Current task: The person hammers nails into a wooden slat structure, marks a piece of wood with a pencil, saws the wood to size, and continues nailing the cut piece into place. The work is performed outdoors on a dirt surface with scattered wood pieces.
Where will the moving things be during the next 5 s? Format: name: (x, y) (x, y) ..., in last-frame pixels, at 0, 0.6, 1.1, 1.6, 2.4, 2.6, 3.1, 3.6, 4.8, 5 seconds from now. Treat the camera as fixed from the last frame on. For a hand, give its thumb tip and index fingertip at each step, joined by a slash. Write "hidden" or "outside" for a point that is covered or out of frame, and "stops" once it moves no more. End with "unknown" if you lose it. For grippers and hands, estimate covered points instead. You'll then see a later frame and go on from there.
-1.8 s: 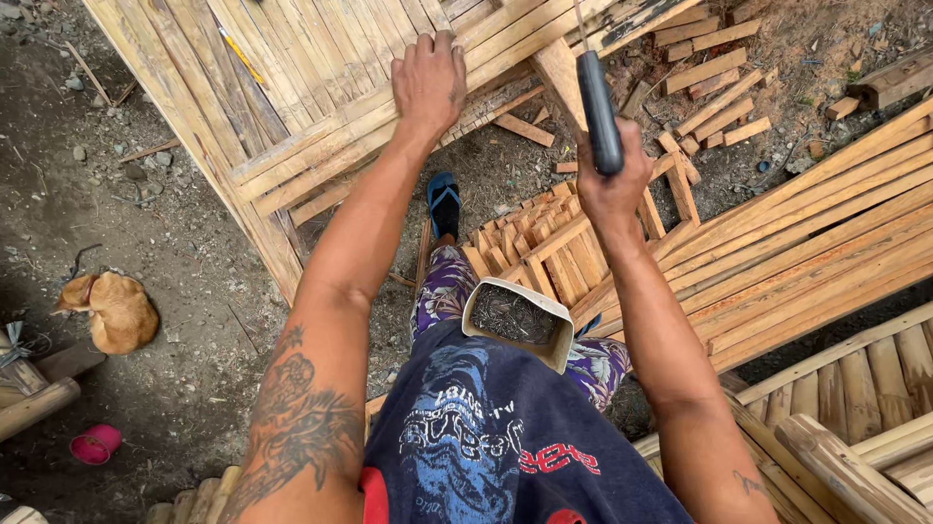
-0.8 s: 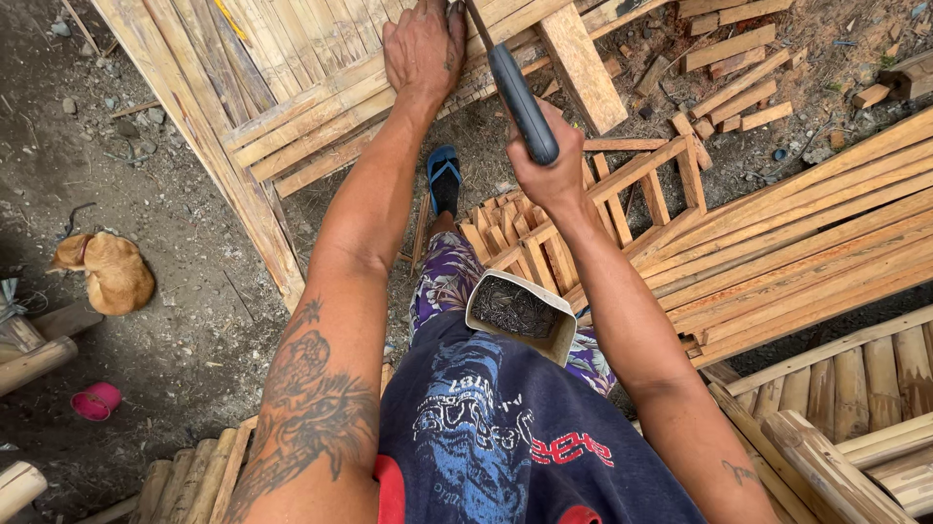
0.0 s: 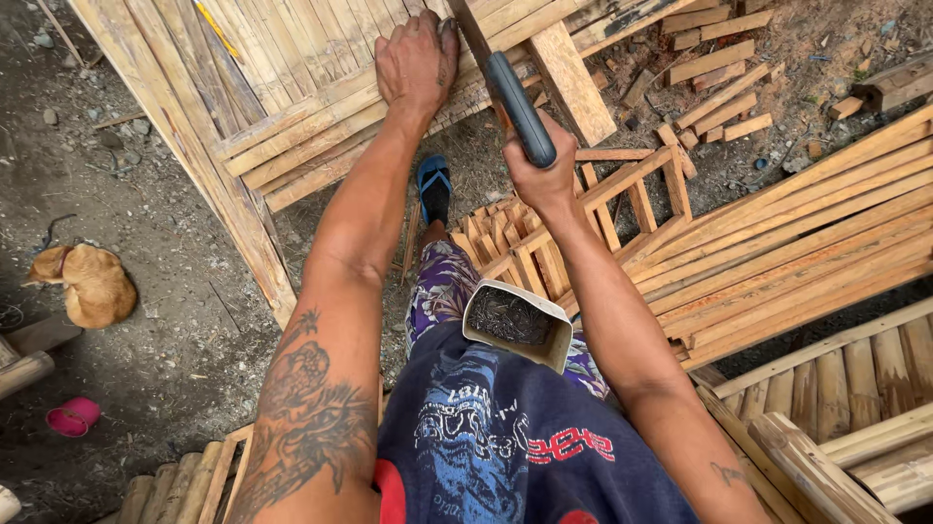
hand saw with black and orange handle: (490, 58) (515, 105) (494, 40) (507, 107) (507, 99) (503, 66) (502, 93) (510, 125) (540, 15) (573, 22)
bunch of pale bamboo slats: (423, 73) (438, 70) (433, 78) (431, 73) (433, 89) (435, 81) (434, 87) (422, 88) outside outside
left hand: (453, 30)/(438, 32) (444, 12)/(436, 25) (450, 31)/(444, 40) (450, 22)/(442, 29) (455, 46)/(441, 66) (452, 39)/(437, 60) stops
right hand: (517, 161)/(516, 159) (535, 184)/(530, 170) (525, 167)/(522, 160) (545, 206)/(541, 186) (541, 189)/(538, 181) (540, 176)/(537, 172) (538, 199)/(537, 184) (554, 231)/(550, 208) (560, 132)/(567, 137) (571, 129)/(579, 137)

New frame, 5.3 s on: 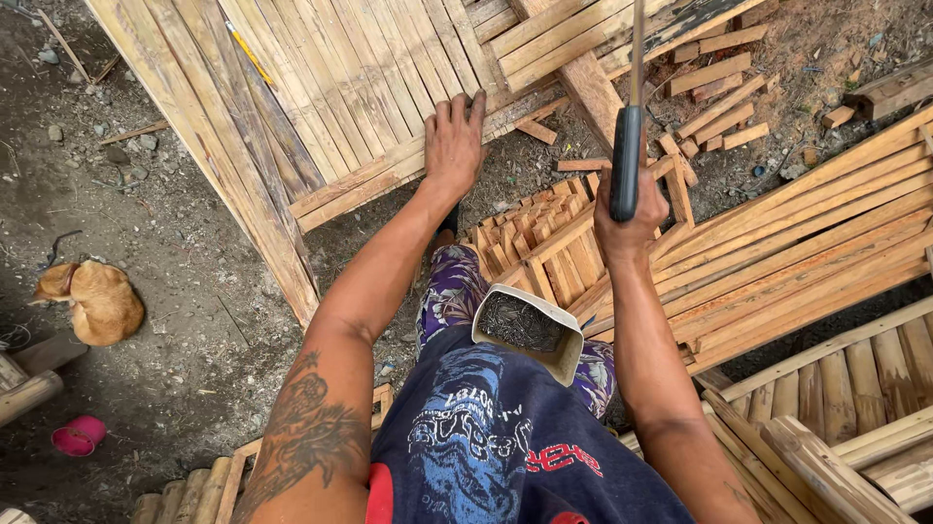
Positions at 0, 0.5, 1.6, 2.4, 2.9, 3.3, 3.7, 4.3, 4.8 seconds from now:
hand saw with black and orange handle: (636, 87) (659, 53) (694, 148) (629, 65) (558, 133) (545, 172) (547, 176) (527, 130) (529, 150)
bunch of black-stained bamboo slats: (612, 61) (538, 107) (559, 104) (545, 106) (534, 118) (541, 116) (548, 111) (538, 108) (523, 93)
left hand: (486, 150)/(478, 88) (480, 148)/(474, 109) (512, 120)/(473, 99) (489, 91)/(476, 96) (496, 93)/(484, 103) (499, 99)/(484, 102) (503, 99)/(487, 108) (497, 96)/(481, 102) (484, 86)/(474, 94)
right hand: (614, 149)/(626, 143) (606, 178)/(625, 134) (646, 278)/(665, 239) (586, 182)/(607, 150) (584, 217)/(592, 219) (573, 254)/(575, 246) (574, 253)/(573, 243) (556, 228)/(556, 223) (560, 232)/(560, 216)

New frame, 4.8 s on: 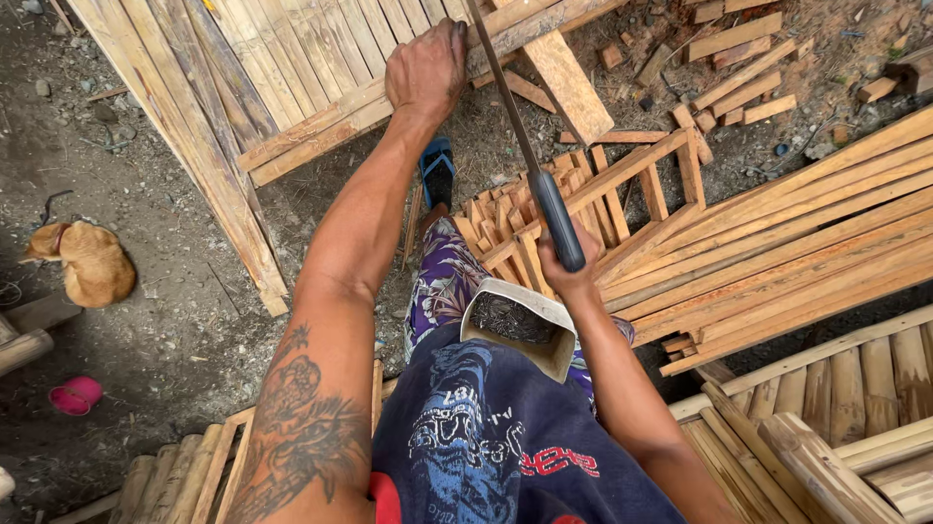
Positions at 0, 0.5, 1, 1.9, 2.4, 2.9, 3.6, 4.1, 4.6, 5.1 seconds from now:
hand saw with black and orange handle: (515, 116) (527, 127) (511, 107) (558, 75) (502, 12) outside outside stops
thick wooden block: (561, 73) (561, 73) (561, 73) (561, 73) (561, 73) (561, 73) outside (393, 63) outside outside
bunch of black-stained bamboo slats: (503, 44) (526, 75) (524, 68) outside stops
left hand: (467, 42)/(460, 54) (471, 56)/(463, 69) (470, 42)/(463, 52) (473, 37)/(447, 57) (339, 65)/(292, 54) outside (352, 27)/outside (272, 1)/outside (268, 59)/(274, 38) outside
right hand: (543, 209)/(543, 191) (546, 217)/(543, 204) (541, 213)/(540, 200) (563, 204)/(574, 199) (496, 151)/(510, 158) outside (508, 98)/(571, 58) (456, 154)/(497, 116) outside outside

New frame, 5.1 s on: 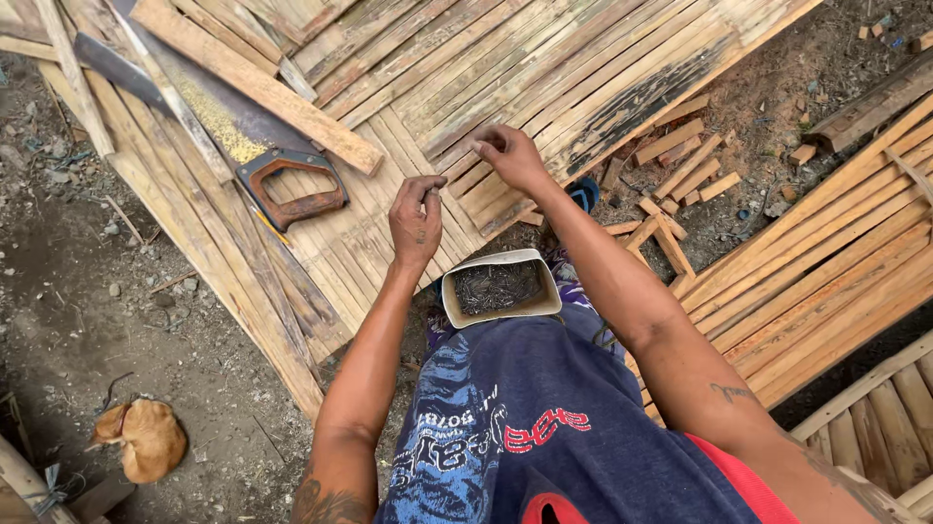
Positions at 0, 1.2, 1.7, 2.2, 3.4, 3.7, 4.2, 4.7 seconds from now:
claw hammer: hidden outside (754, 3) outside outside outside outside outside
left hand: (432, 190)/(441, 180) (724, 112)/(729, 115) (685, 137)/(677, 147) (782, 109)/(776, 105) outside outside outside outside
right hand: (469, 129)/(471, 124) outside (770, 26)/(762, 40) outside outside outside outside outside

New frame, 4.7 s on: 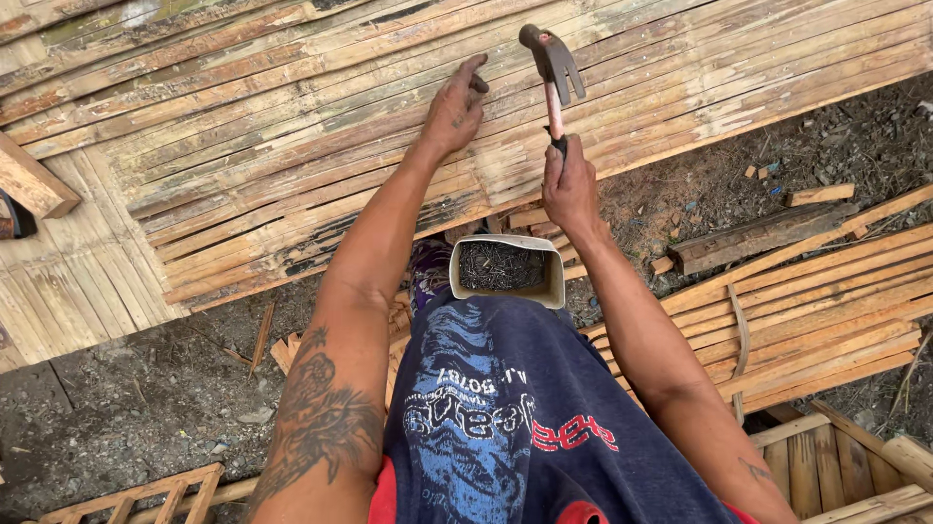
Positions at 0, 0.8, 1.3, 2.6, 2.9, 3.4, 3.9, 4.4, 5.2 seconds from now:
claw hammer: (554, 93) (515, 140) (495, 145) (500, 125) (471, 53) (467, 138) (436, 183) (368, 180) (323, 202)
left hand: (476, 106)/(487, 59) (473, 282)/(470, 275) (427, 175)/(424, 175) (381, 125)/(380, 76) (381, 129)/(380, 77) (431, 188)/(442, 178) (455, 286)/(451, 293) (401, 313)/(406, 299) (248, 228)/(230, 194)
right hand: (549, 146)/(550, 153) (522, 183)/(531, 191) (502, 186)/(513, 198) (473, 162)/(471, 151) (464, 149)/(471, 152) (483, 179)/(496, 185) (456, 217)/(474, 220) (391, 217)/(412, 224) (336, 239)/(357, 243)

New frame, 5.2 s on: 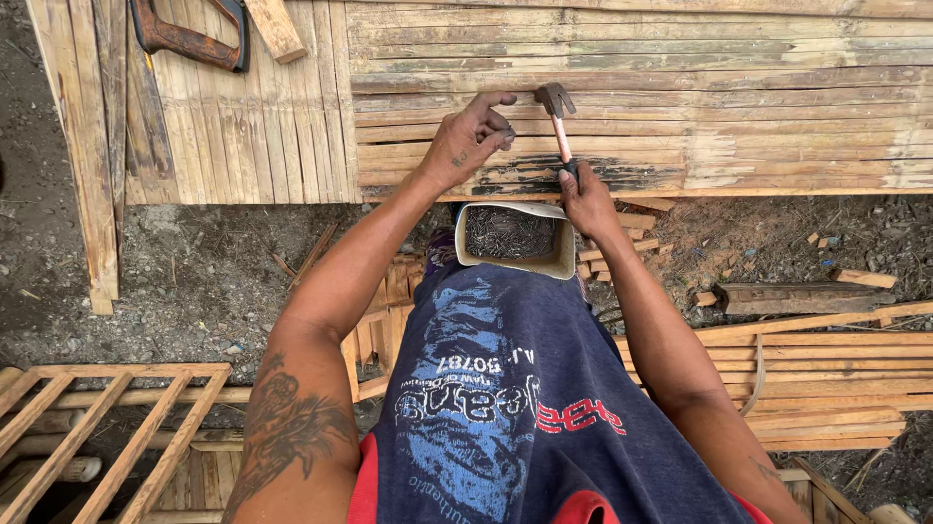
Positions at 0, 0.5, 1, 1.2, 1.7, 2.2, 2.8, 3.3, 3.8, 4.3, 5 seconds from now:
claw hammer: (560, 131) (577, 77) (572, 44) (532, 70) (557, 81) (542, 95) (535, 90) (584, 53) (535, 109) (544, 113) (463, 105)
left hand: (510, 132)/(512, 93) (479, 65)/(484, 55) (473, 61)/(470, 55) (470, 60)/(469, 51) (481, 60)/(481, 46) (505, 78)/(501, 73) (477, 73)/(495, 42) (471, 82)/(489, 30) (478, 134)/(489, 110) (531, 252)/(522, 255) (360, 113)/(356, 106)
right hand: (561, 171)/(570, 182) (575, 131)/(573, 126) (568, 103)/(572, 118) (553, 117)/(563, 127) (561, 129)/(572, 134) (558, 142)/(566, 142) (557, 134)/(561, 137) (563, 120)/(567, 125) (559, 141)/(570, 139) (562, 153)/(575, 152) (488, 144)/(498, 147)

